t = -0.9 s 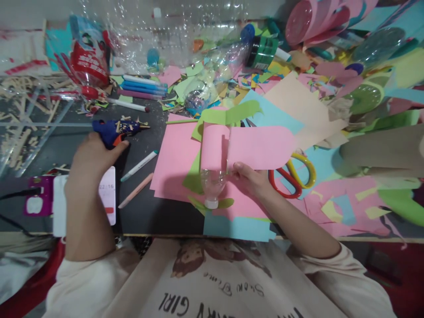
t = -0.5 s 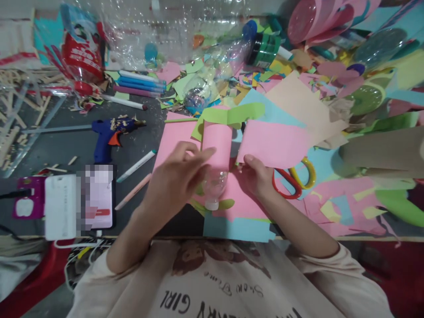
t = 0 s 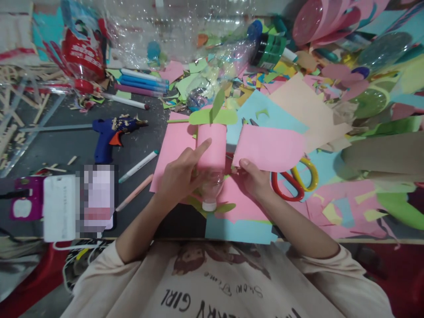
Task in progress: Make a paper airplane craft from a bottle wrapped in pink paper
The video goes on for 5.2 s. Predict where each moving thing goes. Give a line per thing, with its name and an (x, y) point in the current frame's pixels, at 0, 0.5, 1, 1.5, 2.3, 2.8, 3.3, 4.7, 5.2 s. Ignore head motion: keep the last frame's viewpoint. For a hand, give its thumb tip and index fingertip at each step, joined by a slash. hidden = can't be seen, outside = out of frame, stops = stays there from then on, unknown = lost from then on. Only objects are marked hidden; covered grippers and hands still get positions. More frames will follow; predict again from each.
rounded pink paper wing: (270, 148) (262, 142) (258, 143) stops
right hand: (236, 160)/(238, 166) (233, 157)/(236, 167) (231, 156)/(233, 170) (230, 157)/(234, 172) (229, 157)/(235, 173) (231, 156)/(237, 174) (230, 157)/(234, 169) (226, 160)/(234, 161) (224, 160)/(228, 152)

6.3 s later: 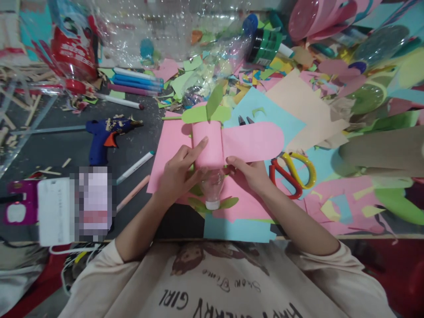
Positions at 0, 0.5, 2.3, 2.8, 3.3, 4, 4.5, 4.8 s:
blue hot glue gun: (105, 133) (105, 133) (105, 133) (108, 130) (136, 133) (177, 138) (183, 143) (183, 143)
plastic bottle wrapped in pink paper: (210, 157) (224, 153) (212, 143) (216, 161) stops
rounded pink paper wing: (253, 142) (274, 130) (265, 142) (284, 134) (285, 134) (275, 137) stops
left hand: (206, 167)/(206, 139) (182, 146)/(186, 139) (235, 173)/(239, 168) (126, 139)/(96, 134) unknown
right hand: (225, 157)/(231, 169) (241, 147)/(251, 164) (248, 158)/(247, 166) (257, 139)/(266, 160) (258, 137)/(256, 159) (248, 139)/(245, 167) (247, 140)/(245, 172) (248, 139)/(245, 172)

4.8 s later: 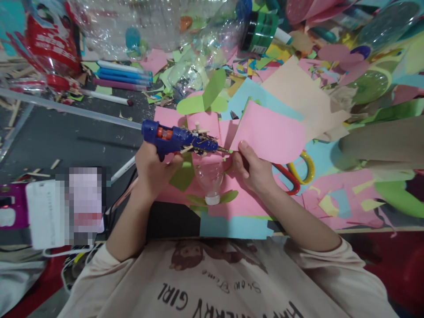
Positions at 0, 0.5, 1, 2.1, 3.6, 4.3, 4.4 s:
blue hot glue gun: (174, 140) (171, 140) (169, 139) (165, 139) (157, 134) (154, 132) (154, 132)
rounded pink paper wing: (270, 134) (268, 134) (266, 136) (263, 139) (257, 140) stops
left hand: (172, 154)/(162, 146) (171, 153)/(160, 144) (171, 152)/(161, 147) (167, 148)/(157, 143) (161, 147)/(150, 138) (161, 147)/(146, 136) (160, 146)/(146, 137)
right hand: (241, 135)/(239, 170) (239, 137)/(239, 170) (235, 141)/(239, 174) (231, 147)/(242, 178) (225, 153)/(244, 180) stops

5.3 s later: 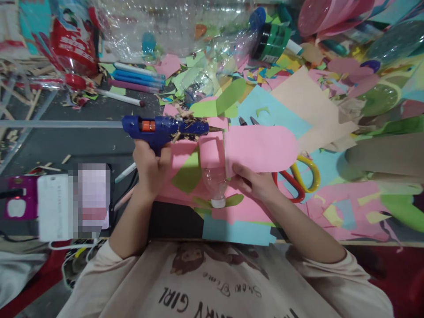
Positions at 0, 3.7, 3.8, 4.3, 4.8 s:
blue hot glue gun: (159, 130) (115, 124) stops
rounded pink paper wing: (262, 148) (166, 148) stops
left hand: (167, 146)/(150, 133) (178, 150)/(176, 151) (178, 151)/(175, 151) (178, 150)/(178, 152) (179, 152)/(179, 149)
right hand: (233, 163)/(251, 185) (236, 156)/(237, 169) (236, 155)/(237, 169) (236, 156)/(236, 170) (230, 161)/(231, 175)

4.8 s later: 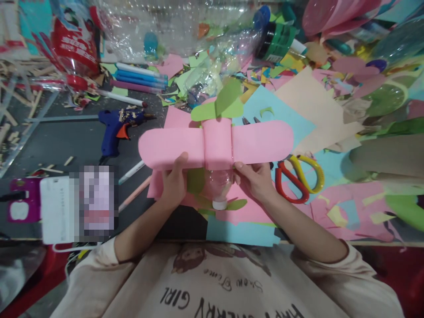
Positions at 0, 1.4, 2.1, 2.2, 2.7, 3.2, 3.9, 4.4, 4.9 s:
rounded pink paper wing: (263, 141) (256, 147) (255, 147) (255, 147) (255, 148) (255, 149) (255, 152) (255, 151) (256, 146)
left hand: (182, 153)/(182, 150) (192, 154)/(184, 165) (195, 154)/(188, 174) (195, 153)/(189, 175) (196, 153)/(189, 174) (199, 151)/(190, 175) (194, 149)/(188, 171) (194, 150)/(187, 169) (187, 145)/(187, 156)
right hand: (234, 162)/(235, 176) (231, 169)/(232, 176) (228, 167)/(232, 178) (228, 167)/(232, 178) (228, 168)/(232, 178) (228, 169)/(228, 177) (227, 172)/(227, 175) (227, 171)/(228, 175) (243, 155)/(239, 166)

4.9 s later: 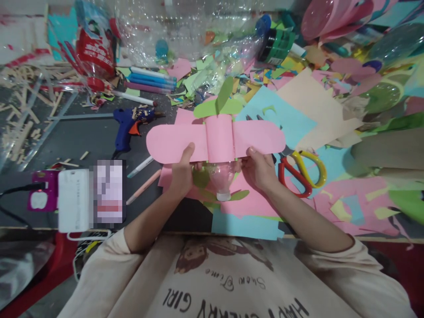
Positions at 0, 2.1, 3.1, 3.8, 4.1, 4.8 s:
plastic bottle wrapped in pink paper: (221, 149) hidden (246, 103) stops
rounded pink paper wing: (177, 143) hidden (239, 130) stops
rounded pink paper wing: (260, 138) hidden (234, 49) stops
green paper sheet: (201, 176) (230, 145) (216, 163) stops
left hand: (195, 139)/(193, 151) (207, 163)/(204, 163) (212, 154)/(211, 153) (214, 152)/(225, 152) (213, 151)/(225, 151) (219, 151)/(223, 151)

